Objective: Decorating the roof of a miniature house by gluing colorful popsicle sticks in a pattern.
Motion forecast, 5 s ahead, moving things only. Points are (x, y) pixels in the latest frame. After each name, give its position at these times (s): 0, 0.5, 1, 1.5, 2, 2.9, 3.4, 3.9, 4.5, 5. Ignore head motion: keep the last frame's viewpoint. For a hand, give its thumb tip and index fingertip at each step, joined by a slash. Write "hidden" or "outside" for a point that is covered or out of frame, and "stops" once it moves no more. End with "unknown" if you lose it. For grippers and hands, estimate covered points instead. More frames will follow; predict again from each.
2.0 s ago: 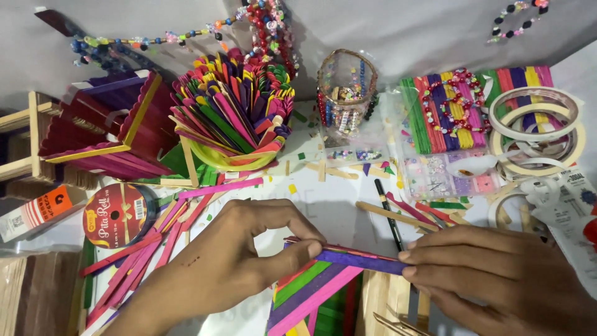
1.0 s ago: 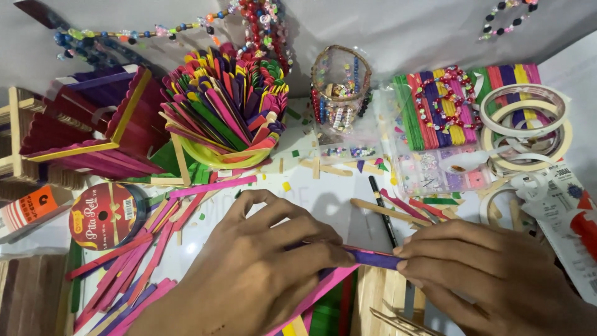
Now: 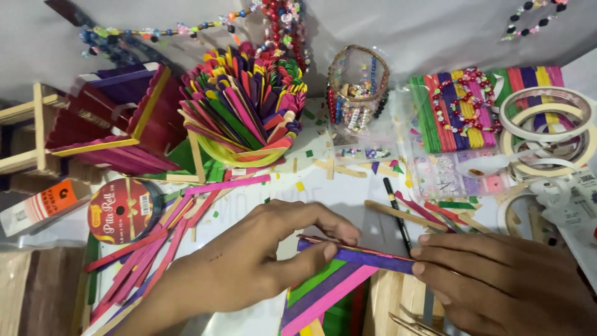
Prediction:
miniature popsicle stick house: (356, 295) (355, 296) (362, 295) (354, 295) (353, 288) (383, 269) (399, 254) (407, 258) (400, 258) (394, 289)
left hand: (332, 250)/(356, 241) (335, 242)/(360, 246) (328, 244)/(347, 243) (313, 243)/(329, 242) (314, 240)/(325, 238) (315, 335)/(337, 295) (411, 302)/outside outside (380, 332)/outside (383, 316)/(375, 293)
right hand: (442, 298)/(416, 266) (442, 291)/(420, 262) (445, 281)/(423, 267) (457, 281)/(425, 266) (434, 309)/(419, 265) (469, 312)/(455, 279) outside/(468, 300) outside/(472, 288) (471, 329)/(478, 287) outside/(471, 315)

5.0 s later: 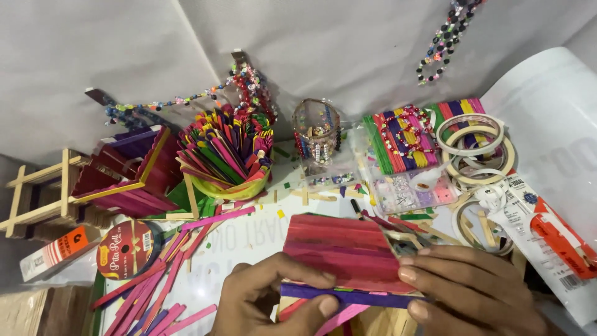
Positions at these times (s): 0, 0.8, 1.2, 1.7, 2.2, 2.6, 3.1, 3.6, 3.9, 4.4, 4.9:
miniature popsicle stick house: (347, 280) (344, 286) (349, 283) (346, 288) (354, 288) (355, 281) (353, 283) (399, 235) (401, 231) (320, 234) (303, 252)
left hand: (337, 301)/(330, 283) (335, 304)/(323, 244) (326, 305)/(330, 243) (328, 299)/(333, 291) (309, 282)/(324, 269) (314, 283)/(318, 240) (311, 272)/(322, 266) (239, 328)/(275, 210) (274, 237)/(274, 214) (246, 225)/(257, 198) (238, 238)/(241, 202)
right hand: (419, 314)/(407, 293) (415, 332)/(403, 310) (420, 306)/(408, 284) (413, 301)/(405, 276) (441, 319)/(418, 278) (431, 310)/(408, 273) (434, 330)/(419, 277) (504, 238)/(496, 205) (467, 232)/(483, 223) (400, 277)/(407, 223) (401, 328)/(380, 238)

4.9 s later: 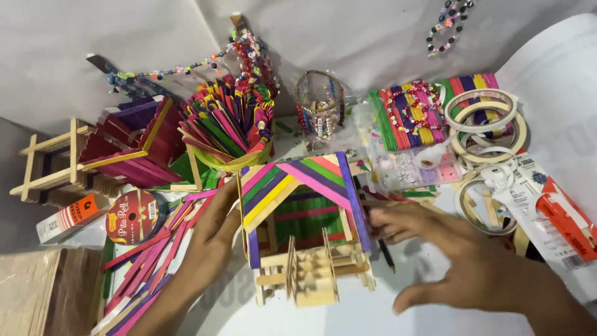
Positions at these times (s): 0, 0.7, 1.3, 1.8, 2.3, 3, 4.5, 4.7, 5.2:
miniature popsicle stick house: (303, 224) (310, 260) (366, 265) (379, 261) (372, 263) (367, 266) (364, 257) (362, 257) (360, 262)
black pencil: (381, 243) (392, 220) (383, 193) (359, 199) stops
left hand: (239, 208)/(243, 175) (247, 223)/(248, 212) (298, 214)/(315, 211) (289, 226)/(309, 198) (291, 264)/(305, 225) (289, 291)/(307, 202) (287, 230)/(299, 215) (289, 227)/(299, 215) (278, 239)/(286, 228)
right hand: (396, 297)/(379, 211) (413, 213)/(400, 197) (418, 238)/(400, 208) (436, 213)/(413, 198) (448, 263)/(419, 182) (440, 261)/(415, 184) (434, 263)/(407, 185) (432, 264)/(403, 185) (427, 265)/(402, 189)

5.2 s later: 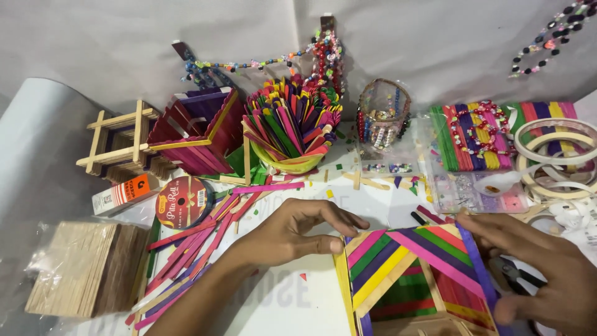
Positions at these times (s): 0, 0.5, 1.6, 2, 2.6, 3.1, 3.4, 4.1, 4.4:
miniature popsicle stick house: (417, 283) (416, 286) (434, 291) stops
purple popsicle stick: hidden hidden hidden hidden hidden hidden (334, 101) (501, 196) (516, 196)
left hand: (341, 248)/(348, 236) (339, 254)/(345, 254) (340, 125)/(333, 123) (322, 106)/(315, 115) (311, 99)/(310, 99) (314, 69)/(306, 83) (304, 46)/(308, 45) (479, 164)/(470, 154) (495, 187)/(482, 174)
right hand: (485, 297)/(458, 212) (487, 301)/(461, 215) outside/(571, 192) (579, 269)/(574, 206) (573, 257)/(563, 202) (582, 244)/(562, 202) (582, 247)/(563, 201) (539, 233)/(553, 209) (561, 213)/(572, 199)

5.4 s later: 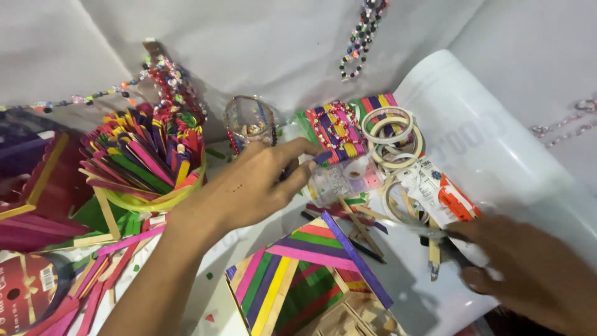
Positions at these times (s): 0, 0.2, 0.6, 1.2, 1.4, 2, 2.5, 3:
purple popsicle stick: (320, 160) (322, 157) (328, 153) (330, 160) (333, 158) (331, 160) (332, 159) (329, 154)
black-handled scissors: (438, 238) (461, 210) (375, 189) (385, 203) (379, 202) (366, 204) (362, 200) (367, 196)
left hand: (313, 166)/(316, 158) (316, 162)/(321, 159) (315, 161)/(335, 151) (321, 168)/(325, 178) (323, 165)/(335, 164) (323, 167)/(334, 175) (322, 164)/(327, 183) (316, 160)/(332, 160)
right hand: (466, 276)/(448, 232) (478, 259)/(467, 206) (380, 246)/(381, 184) (382, 246)/(382, 192) (379, 251)/(371, 200) (362, 244)/(359, 207) (359, 246)/(356, 206) (361, 243)/(363, 200)

